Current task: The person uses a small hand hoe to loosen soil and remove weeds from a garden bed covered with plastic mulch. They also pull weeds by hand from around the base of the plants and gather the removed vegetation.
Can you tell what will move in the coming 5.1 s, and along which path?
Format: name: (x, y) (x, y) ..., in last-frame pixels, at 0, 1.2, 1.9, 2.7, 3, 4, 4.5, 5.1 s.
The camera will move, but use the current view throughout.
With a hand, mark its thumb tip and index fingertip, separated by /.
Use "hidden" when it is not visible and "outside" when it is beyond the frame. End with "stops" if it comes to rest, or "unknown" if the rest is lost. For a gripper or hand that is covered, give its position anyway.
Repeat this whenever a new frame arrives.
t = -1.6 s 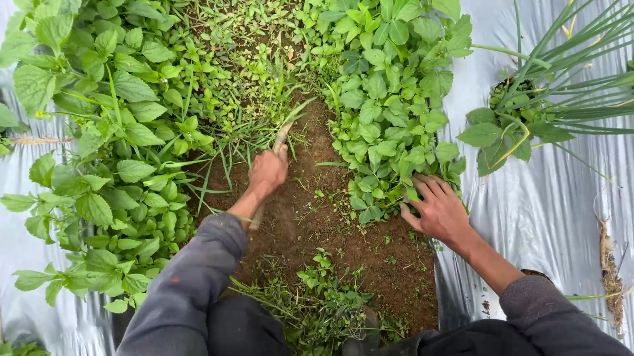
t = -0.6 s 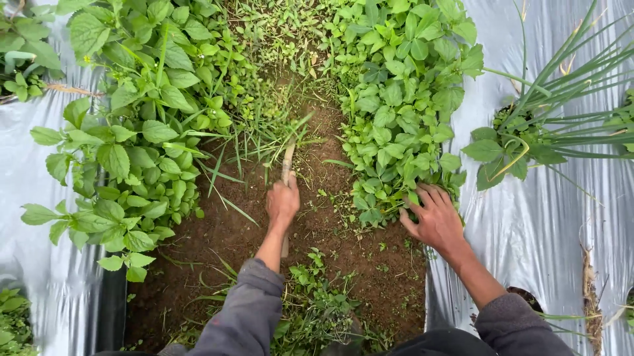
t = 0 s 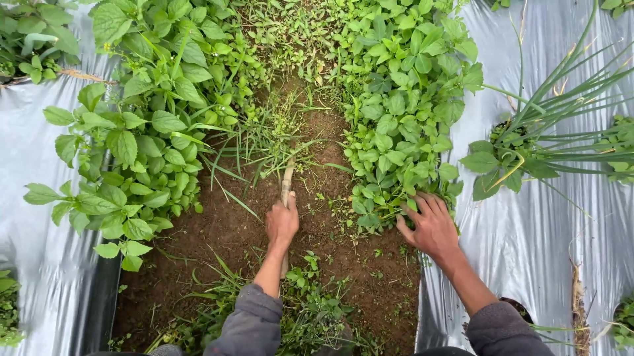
sickle with wooden handle: (286, 185) (274, 180) (279, 189) (247, 113) (234, 152) (246, 172) (253, 206) (204, 204)
pile of cut weeds: (302, 311) (302, 311) (302, 311) (302, 311) (302, 311) (302, 311) (302, 311) (279, 306)
left hand: (292, 195)/(292, 210) (284, 188)/(285, 201) (288, 198)/(290, 212) (251, 133)/(240, 131) (225, 161)/(214, 161) (224, 183)/(225, 175) (236, 215)/(234, 209) (197, 226)/(188, 226)
right hand: (399, 212)/(401, 205) (400, 209)/(403, 201) (402, 210)/(404, 203) (399, 207)/(401, 200) (398, 208)/(401, 200) (398, 208)/(402, 201) (397, 211)/(402, 201) (292, 268)/(290, 236)

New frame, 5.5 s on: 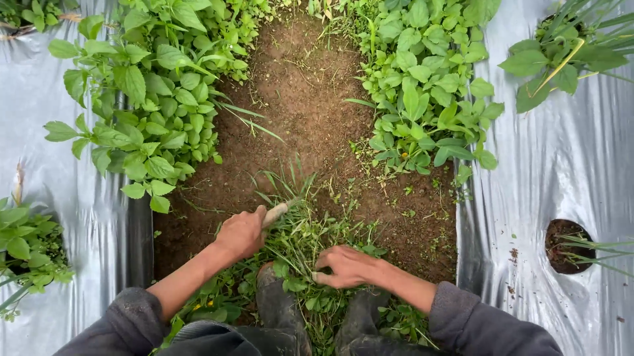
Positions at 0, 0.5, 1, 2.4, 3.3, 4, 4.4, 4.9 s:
sickle with wooden handle: (275, 212) (304, 151) (291, 187) (294, 209) (326, 212) (308, 214) (301, 210) (306, 218)
left hand: (265, 229)/(259, 221) (291, 170)/(303, 146) (270, 204)/(288, 184) (293, 214)/(279, 212) (329, 214)/(313, 213) (309, 218)/(297, 219) (305, 214)/(293, 218) (303, 222)/(294, 227)
right hand: (315, 279)/(320, 272) (318, 270)/(315, 245) (344, 231)/(348, 225) (316, 291)/(329, 252) (317, 291)/(327, 254) (317, 291)/(330, 260) stops

